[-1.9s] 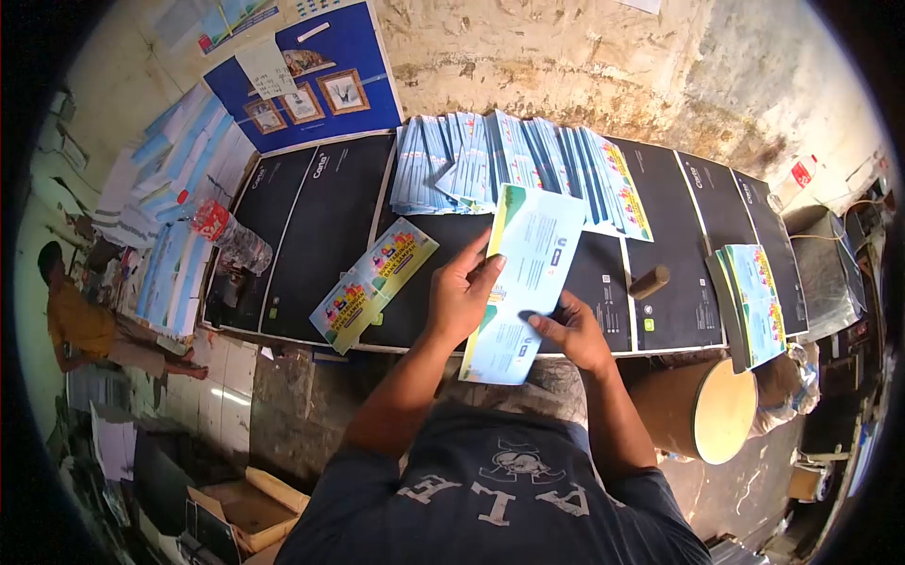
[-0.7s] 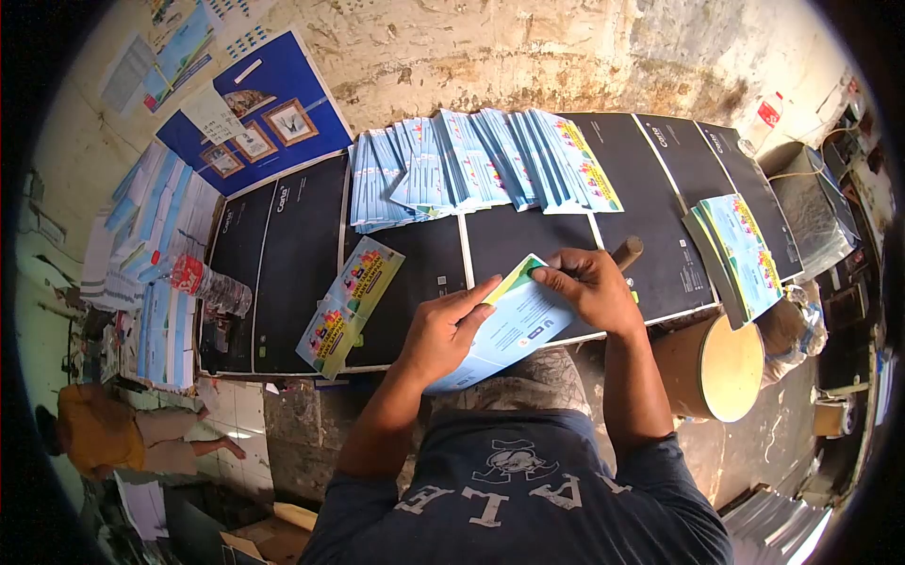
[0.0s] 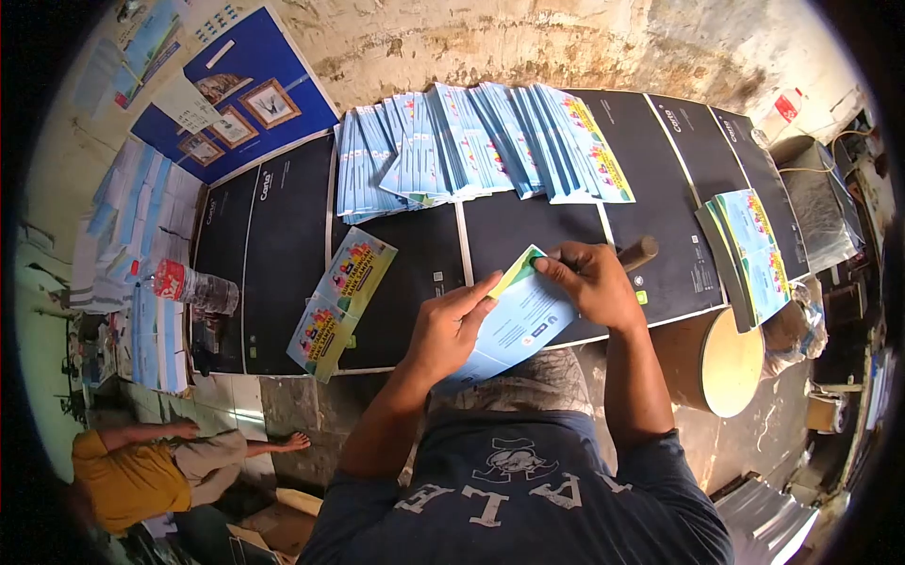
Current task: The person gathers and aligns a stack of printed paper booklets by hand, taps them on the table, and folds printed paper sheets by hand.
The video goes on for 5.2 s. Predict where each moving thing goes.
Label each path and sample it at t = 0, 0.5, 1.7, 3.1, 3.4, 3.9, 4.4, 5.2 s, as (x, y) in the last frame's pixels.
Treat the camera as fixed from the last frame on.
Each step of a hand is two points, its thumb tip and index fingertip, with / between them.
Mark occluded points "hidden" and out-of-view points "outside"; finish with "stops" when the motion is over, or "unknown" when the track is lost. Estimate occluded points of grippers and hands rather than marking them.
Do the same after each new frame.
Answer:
light blue printed paper sheet with yellow cartoon side: (512, 319) (493, 298) (496, 279) (508, 279) stops
left hand: (493, 303)/(497, 272) (481, 255)/(474, 246) (486, 268)/(486, 232) (507, 290)/(481, 225) (511, 290)/(477, 225) (515, 292)/(479, 224) (515, 290)/(478, 225) (523, 309)/(513, 247)
right hand: (540, 262)/(544, 269) (497, 221)/(508, 218) (532, 242)/(557, 226) (542, 354)/(553, 282) (553, 336)/(545, 263) (531, 304)/(544, 237) unknown

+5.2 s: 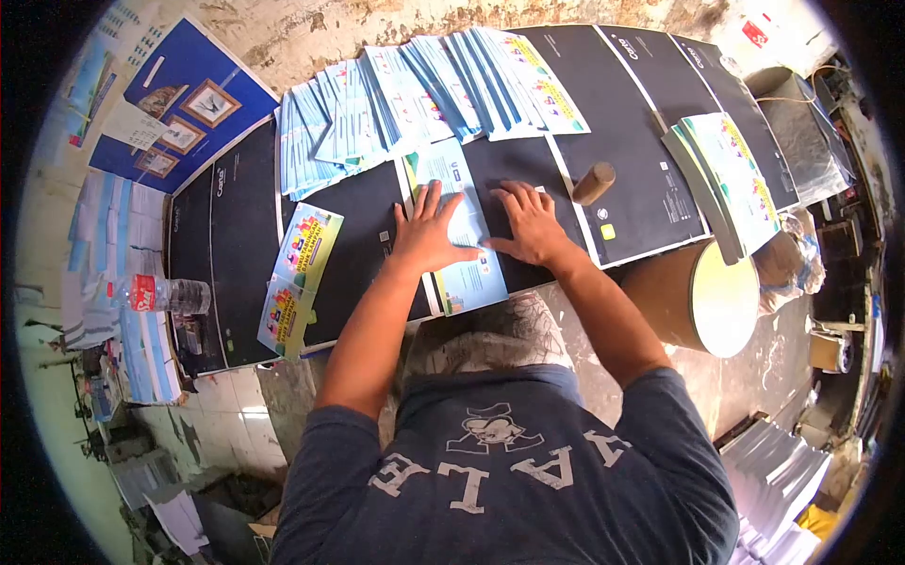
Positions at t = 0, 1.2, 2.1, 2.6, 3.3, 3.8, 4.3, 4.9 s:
light blue printed paper sheet with yellow cartoon side: (460, 226) outside (524, 72) stops
light blue printed paper sheet with yellow cartoon side: (298, 278) (297, 275) (372, 260) (443, 248) (457, 286) stops
left hand: (475, 258)/(457, 194) (321, 265)/(278, 249) (360, 342)/(348, 319) (405, 274)/(390, 244) (411, 307)/(410, 260) (416, 320)/(410, 271) stops
right hand: (491, 244)/(499, 192) (550, 60)/(547, 42) (322, 384)/(275, 326) (450, 237)/(448, 217) (497, 211)/(501, 192) (494, 222)/(506, 226) (493, 223)/(504, 226) (490, 221)/(499, 222)

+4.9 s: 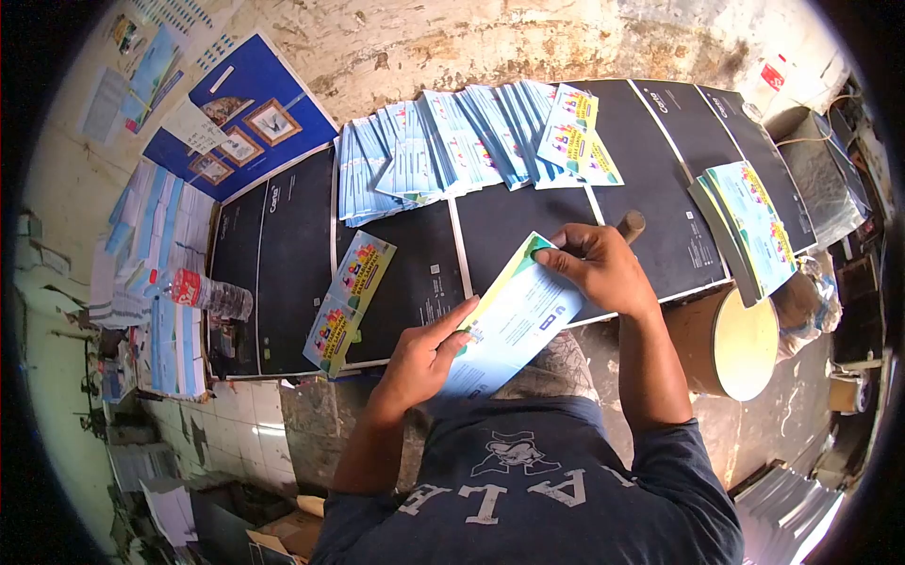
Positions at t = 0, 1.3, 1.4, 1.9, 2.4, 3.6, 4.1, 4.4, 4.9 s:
light blue printed paper sheet with yellow cartoon side: (509, 318) (525, 275) (509, 274) (493, 280) (480, 269) (483, 268) (485, 267) (485, 266) (465, 270)
left hand: (468, 340)/(472, 297) (399, 319)/(398, 318) (405, 326)/(406, 327) (452, 342)/(450, 317) (449, 330)/(444, 316) (450, 322)/(471, 251) (451, 323)/(472, 251) (452, 322)/(471, 252) (462, 336)/(442, 264)
right hand: (542, 256)/(548, 258) (666, 180)/(664, 188) (632, 183)/(632, 191) (509, 209)/(520, 205) (489, 197)/(496, 195) (511, 298)/(521, 292) (526, 223)/(538, 224) (529, 198)/(545, 201) (488, 248)/(504, 219)

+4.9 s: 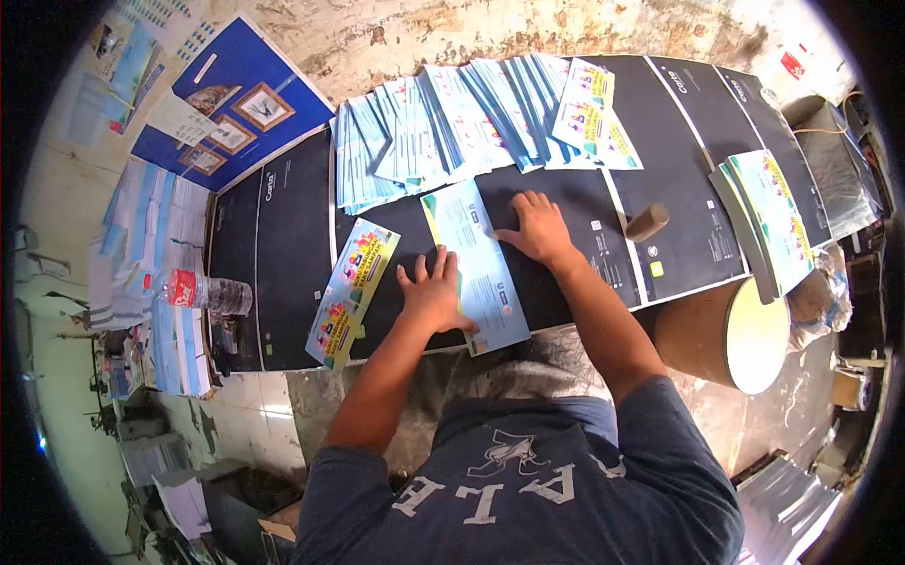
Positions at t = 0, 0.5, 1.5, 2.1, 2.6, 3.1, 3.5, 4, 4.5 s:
light blue printed paper sheet with yellow cartoon side: (475, 264) (474, 266) (499, 253) (573, 109) (580, 114) stops
light blue printed paper sheet with yellow cartoon side: (351, 291) (351, 291) (351, 291) (382, 326) (447, 278) (480, 288) (496, 324) (502, 325) (504, 324)
left hand: (471, 332)/(449, 254) (481, 329)/(448, 253) (490, 329)/(459, 280) (398, 364)/(377, 327) (412, 321)/(386, 277) (445, 329)/(425, 285) (454, 353)/(450, 310) stops
right hand: (499, 237)/(517, 205) (515, 292)/(517, 218) (527, 297)/(534, 268) (542, 126)/(570, 115) (463, 267)/(457, 247) (521, 262)/(543, 201) (534, 278)/(535, 278) (537, 279)/(541, 278) (539, 269)/(544, 275)

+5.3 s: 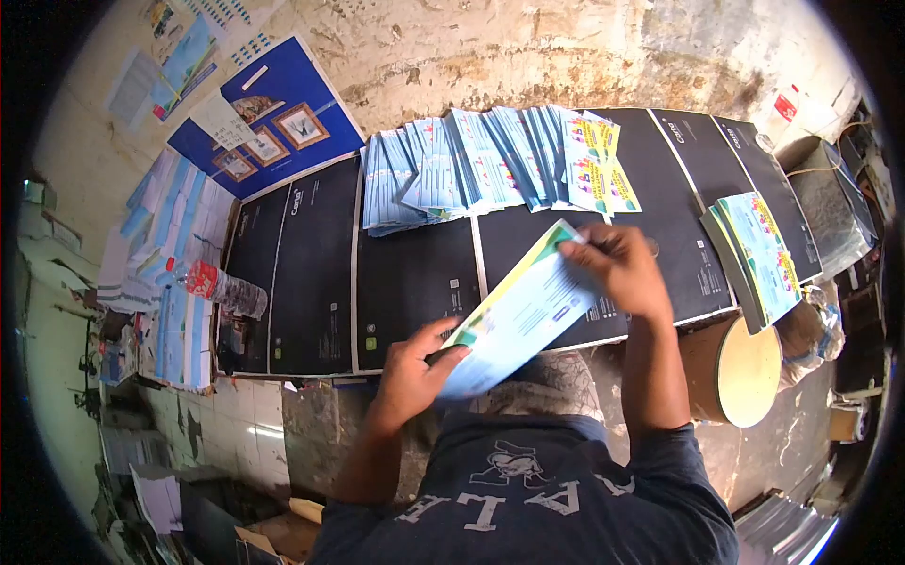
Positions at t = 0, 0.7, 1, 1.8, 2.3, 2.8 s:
light blue printed paper sheet with yellow cartoon side: (520, 308) (515, 293) (512, 308) (492, 284) stops
left hand: (458, 349)/(453, 321) (409, 340)/(404, 328) (450, 368)/(442, 349) (468, 352)/(465, 328) (471, 328)/(488, 282) (466, 330)/(492, 264)
right hand: (566, 248)/(568, 256) (669, 200)/(662, 206) (574, 228)/(578, 227) (500, 217)/(506, 212) (503, 214)/(505, 212) (518, 272)/(529, 262)

